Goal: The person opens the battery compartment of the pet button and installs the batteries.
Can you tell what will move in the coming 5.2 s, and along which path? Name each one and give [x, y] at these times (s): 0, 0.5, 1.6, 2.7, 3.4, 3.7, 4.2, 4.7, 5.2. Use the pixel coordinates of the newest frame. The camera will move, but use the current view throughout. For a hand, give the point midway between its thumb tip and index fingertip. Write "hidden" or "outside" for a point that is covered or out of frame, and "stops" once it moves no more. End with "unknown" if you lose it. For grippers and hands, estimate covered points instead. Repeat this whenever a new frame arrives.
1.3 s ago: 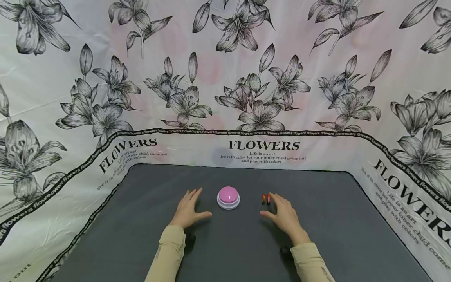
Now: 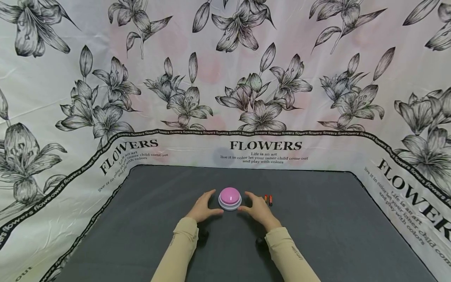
left hand: [223, 199] [225, 198] [228, 198] [227, 199] [229, 202] [228, 201] [232, 203] stops

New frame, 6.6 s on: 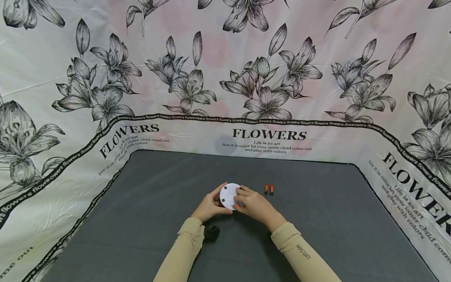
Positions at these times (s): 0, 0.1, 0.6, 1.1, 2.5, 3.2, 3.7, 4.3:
white battery cover: [230, 201] [230, 200] [231, 200] [231, 199] [233, 201] [264, 192] [287, 193] [292, 193]
right hand: [237, 202] [237, 203] [239, 202] [239, 202] [236, 203] [265, 193] [288, 193] [293, 193]

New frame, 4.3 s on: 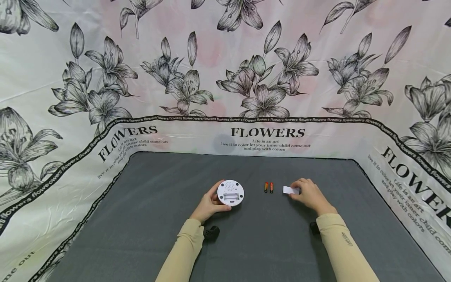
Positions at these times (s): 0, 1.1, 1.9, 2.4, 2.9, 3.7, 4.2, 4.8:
orange and black battery: [271, 187] [271, 187] [271, 186] [271, 185] [269, 182] [261, 182] [246, 186] [235, 189]
right hand: [293, 190] [280, 184] [273, 186] [274, 188] [274, 185] [263, 183] [249, 186] [238, 190]

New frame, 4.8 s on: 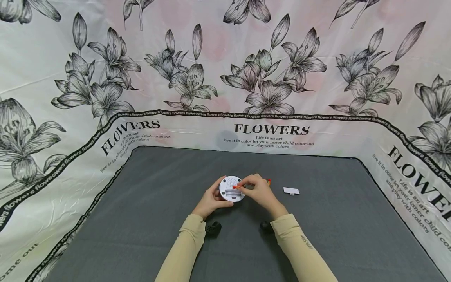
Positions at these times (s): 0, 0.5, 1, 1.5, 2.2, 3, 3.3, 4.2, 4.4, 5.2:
right hand: [241, 187] [237, 192] [236, 192] [244, 185] [243, 185] [244, 184] [254, 183] [270, 182] stops

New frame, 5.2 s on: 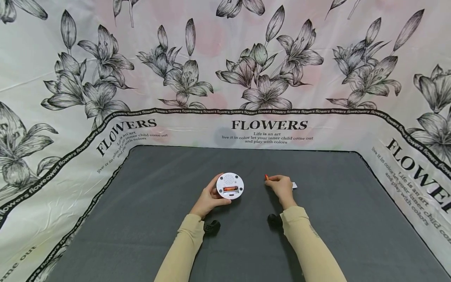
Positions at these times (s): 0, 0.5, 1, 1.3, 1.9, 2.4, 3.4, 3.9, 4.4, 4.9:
orange and black battery: [267, 179] [260, 177] [240, 179] [234, 180] [229, 181] [231, 183] [229, 188] stops
right hand: [269, 180] [261, 180] [243, 180] [237, 181] [232, 183] [231, 182] [229, 190] stops

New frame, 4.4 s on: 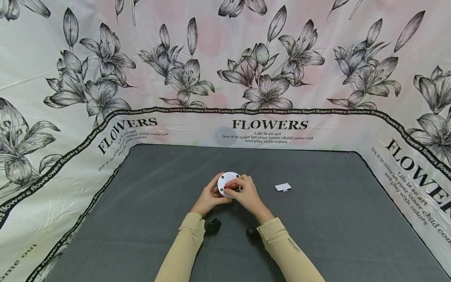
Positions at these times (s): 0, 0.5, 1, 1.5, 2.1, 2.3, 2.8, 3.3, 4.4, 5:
white battery cover: [283, 187] [283, 187] [283, 187] [283, 187] [283, 187] [283, 187] [284, 187] [285, 188] [238, 187] [231, 190]
right hand: [228, 188] [229, 191] [236, 190] [238, 187] [277, 185] [280, 185] [286, 187] [286, 190] [240, 189] [234, 191]

